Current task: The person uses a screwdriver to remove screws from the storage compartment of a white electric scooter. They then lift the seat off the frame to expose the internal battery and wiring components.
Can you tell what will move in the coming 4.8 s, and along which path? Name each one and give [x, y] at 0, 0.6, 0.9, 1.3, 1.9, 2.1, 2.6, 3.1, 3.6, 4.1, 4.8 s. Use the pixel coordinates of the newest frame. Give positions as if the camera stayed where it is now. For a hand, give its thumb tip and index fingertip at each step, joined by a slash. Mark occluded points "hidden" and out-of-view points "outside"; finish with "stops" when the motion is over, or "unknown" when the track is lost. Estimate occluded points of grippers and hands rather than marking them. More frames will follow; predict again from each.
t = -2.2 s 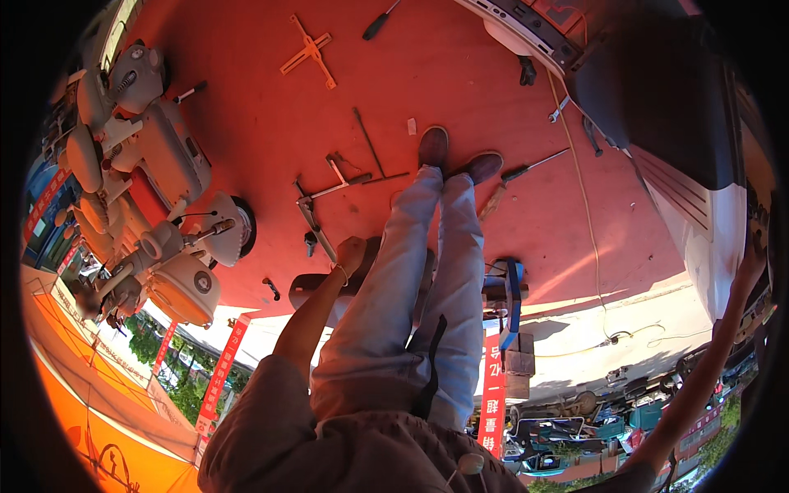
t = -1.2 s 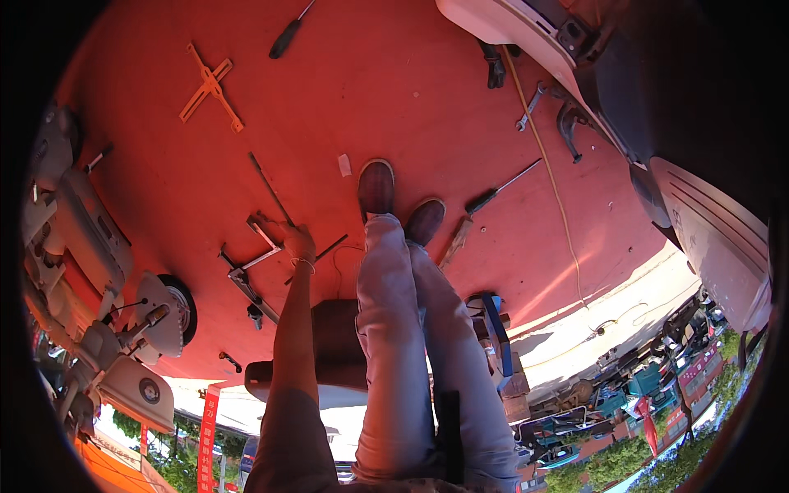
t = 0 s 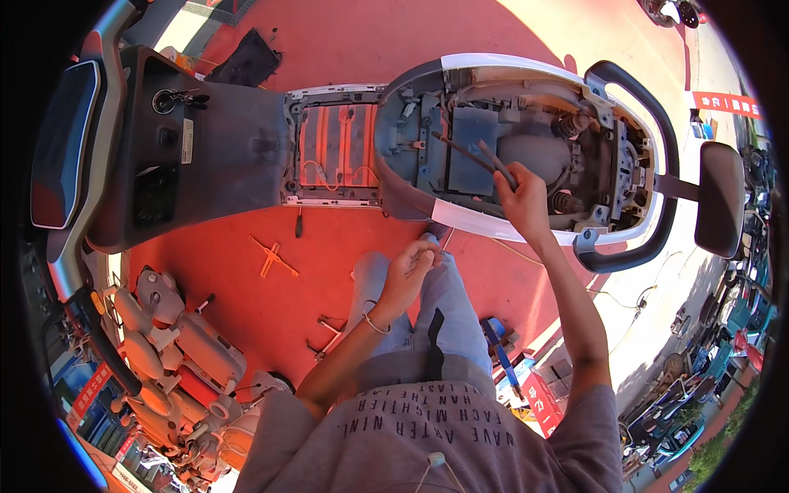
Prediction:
dark metal T-handle socket wrench: [476, 159] [446, 145] [449, 141] [430, 138] [437, 138] [447, 141] [426, 128] [441, 137] [450, 132] stops
left hand: [428, 250]/[437, 247] [344, 215]/[354, 217] [340, 203]/[351, 205] [378, 161]/[381, 149] [435, 170]/[427, 172] [455, 176]/[448, 177] [461, 149]/[462, 145] [459, 146]/[454, 144] [461, 147]/[458, 145] [464, 153]/[464, 149] [459, 151]/[458, 146]
right hand: [498, 177]/[503, 181] [458, 146]/[463, 154] [463, 138]/[467, 149] [434, 141]/[440, 145] [476, 146]/[482, 125] [490, 125]/[489, 130] [423, 111]/[436, 110] [494, 162]/[499, 156] [437, 171]/[446, 176] [468, 164]/[449, 168] [479, 119]/[465, 109]

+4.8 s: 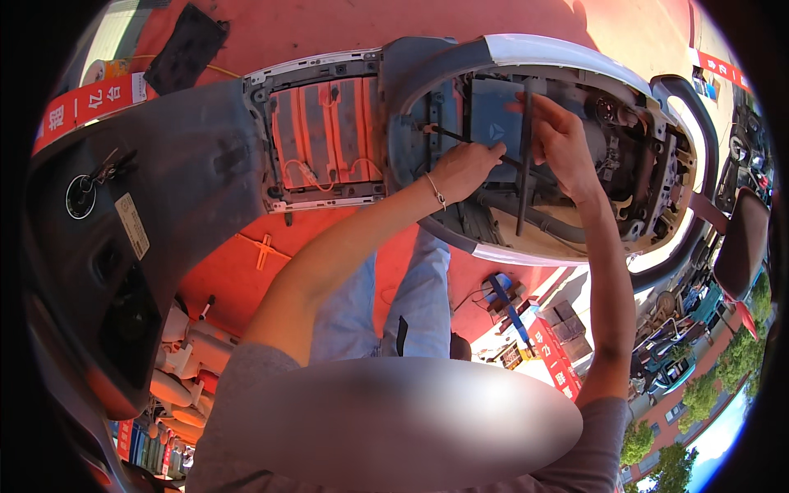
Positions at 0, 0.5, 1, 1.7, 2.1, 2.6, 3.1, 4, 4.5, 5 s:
dark metal T-handle socket wrench: [492, 152] [466, 145] [491, 148] [498, 157] [493, 138] [458, 124] [280, 214] [300, 232] [308, 244] [344, 286]
left hand: [493, 160]/[491, 153] [499, 163]/[501, 156] [499, 156]/[496, 148] [503, 169]/[497, 161] [498, 150]/[495, 144] [474, 125]/[466, 134] [233, 189]/[267, 221] [275, 224]/[296, 242] [283, 242]/[305, 255] [311, 296]/[334, 299]
right hand: [534, 140]/[513, 119] [511, 184]/[481, 179] [525, 209]/[501, 199] [541, 133]/[516, 115] [558, 141]/[543, 131] [556, 149]/[553, 150] [426, 136]/[423, 131] [430, 136]/[431, 130] stops

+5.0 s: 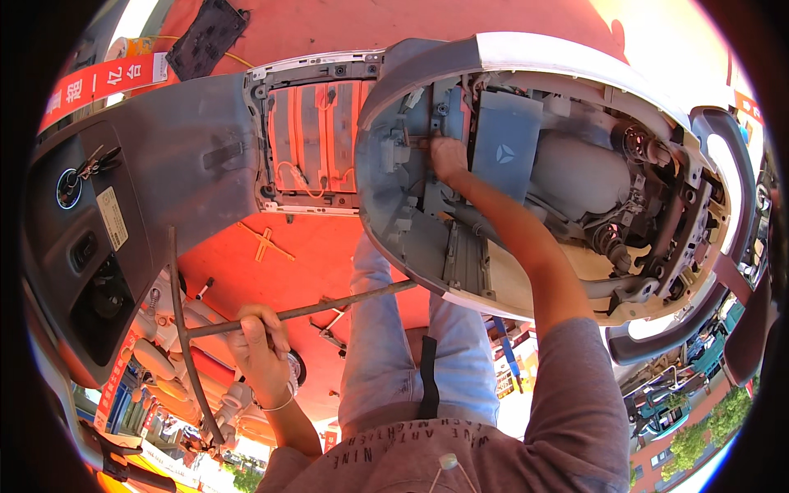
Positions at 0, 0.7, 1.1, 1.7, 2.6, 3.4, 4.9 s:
dark metal T-handle socket wrench: [281, 316] [316, 334] [327, 337] [346, 330] [394, 251] stops
left hand: [242, 322]/[272, 326] [281, 341]/[310, 342] [304, 339]/[329, 343] [333, 326]/[361, 336] [361, 218]/[392, 237] [352, 223]/[385, 237] [352, 228]/[383, 237]
right hand: [431, 147]/[432, 140] [431, 148]/[431, 143] [431, 148]/[431, 141] [433, 150]/[434, 144] [427, 140]/[430, 142] [424, 150]/[423, 154] [410, 148]/[404, 138]

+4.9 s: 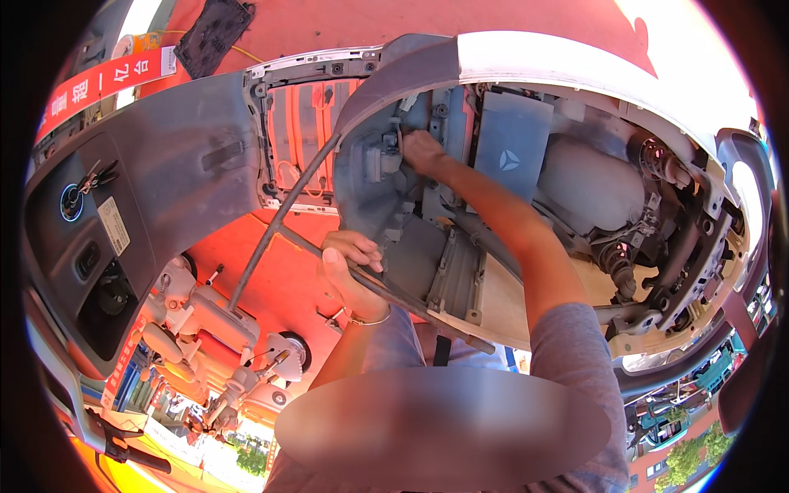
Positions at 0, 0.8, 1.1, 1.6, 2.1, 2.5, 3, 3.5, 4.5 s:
dark metal T-handle socket wrench: [365, 277] [363, 277] [369, 282] [368, 282] [570, 429] [568, 267] [532, 197] [517, 183] [472, 201]
left hand: [322, 252]/[358, 258] [323, 249]/[358, 253] [323, 251]/[358, 255] [324, 242]/[362, 266] [566, 437]/[560, 420] [572, 302]/[577, 295] [521, 195]/[522, 188] [503, 186]/[509, 174] [476, 195]/[470, 198]
right hand: [412, 149]/[405, 138] [428, 145]/[429, 149] [429, 149]/[432, 151] [421, 166]/[438, 168] [677, 443]/[609, 434] [623, 301]/[603, 293] [568, 196]/[563, 219] [544, 202]/[541, 215] [503, 220]/[516, 218]

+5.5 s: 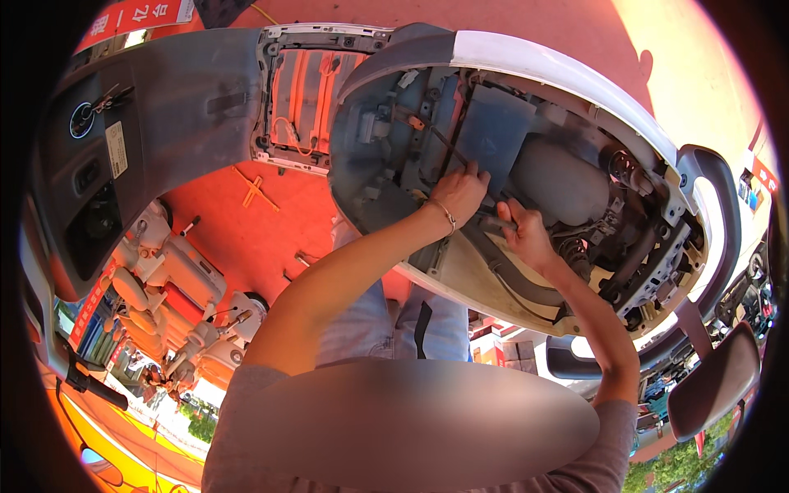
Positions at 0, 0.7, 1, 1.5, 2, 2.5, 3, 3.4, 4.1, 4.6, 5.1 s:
dark metal T-handle socket wrench: [471, 173] [463, 181] [504, 182] [532, 226] [515, 218] [513, 217] [492, 182] [490, 183] [485, 188] [479, 176] [464, 193]
left hand: [473, 186]/[478, 177] [463, 192]/[467, 184] [427, 140]/[428, 137] [412, 129]/[409, 128] [414, 121]/[401, 118] [402, 125]/[400, 125] [406, 123]/[407, 114] [410, 125]/[406, 120] [394, 173]/[393, 166] [416, 230]/[416, 221] [410, 224]/[414, 216]
right hand: [500, 209]/[511, 219] [481, 217]/[493, 227] [521, 221]/[529, 235] [549, 269]/[548, 282] [536, 260]/[540, 271] [532, 248]/[538, 263] [510, 197]/[511, 222] [511, 196]/[511, 224] [503, 201]/[504, 225] [499, 183]/[494, 202] [482, 216]/[485, 211]

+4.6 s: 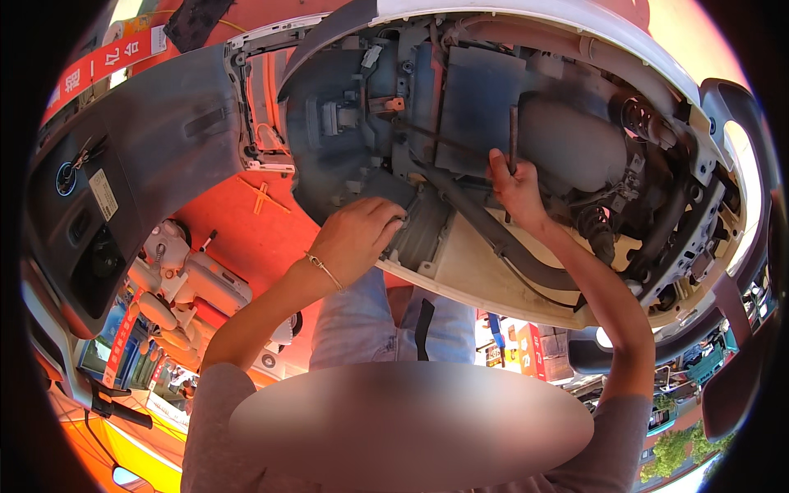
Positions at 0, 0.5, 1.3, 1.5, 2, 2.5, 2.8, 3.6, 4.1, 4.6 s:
dark metal T-handle socket wrench: [469, 149] [456, 171] [446, 142] [450, 120] [448, 139] [471, 151] [500, 173] [281, 282] [267, 270] [273, 276]
left hand: [396, 223]/[396, 213] [389, 218]/[392, 207] [398, 215]/[396, 204] [399, 215]/[397, 204] [399, 215]/[397, 203] [400, 215]/[397, 202] [411, 219]/[398, 219] [284, 276]/[287, 280] [263, 262]/[264, 265] [272, 271]/[272, 273]
right hand: [492, 153]/[491, 177] [480, 194]/[483, 188] [474, 164]/[493, 179] [483, 140]/[493, 167] [475, 147]/[485, 177] [517, 170]/[515, 199] [564, 238]/[557, 263] [316, 317]/[323, 292] [353, 263]/[350, 263] [282, 188]/[277, 190]

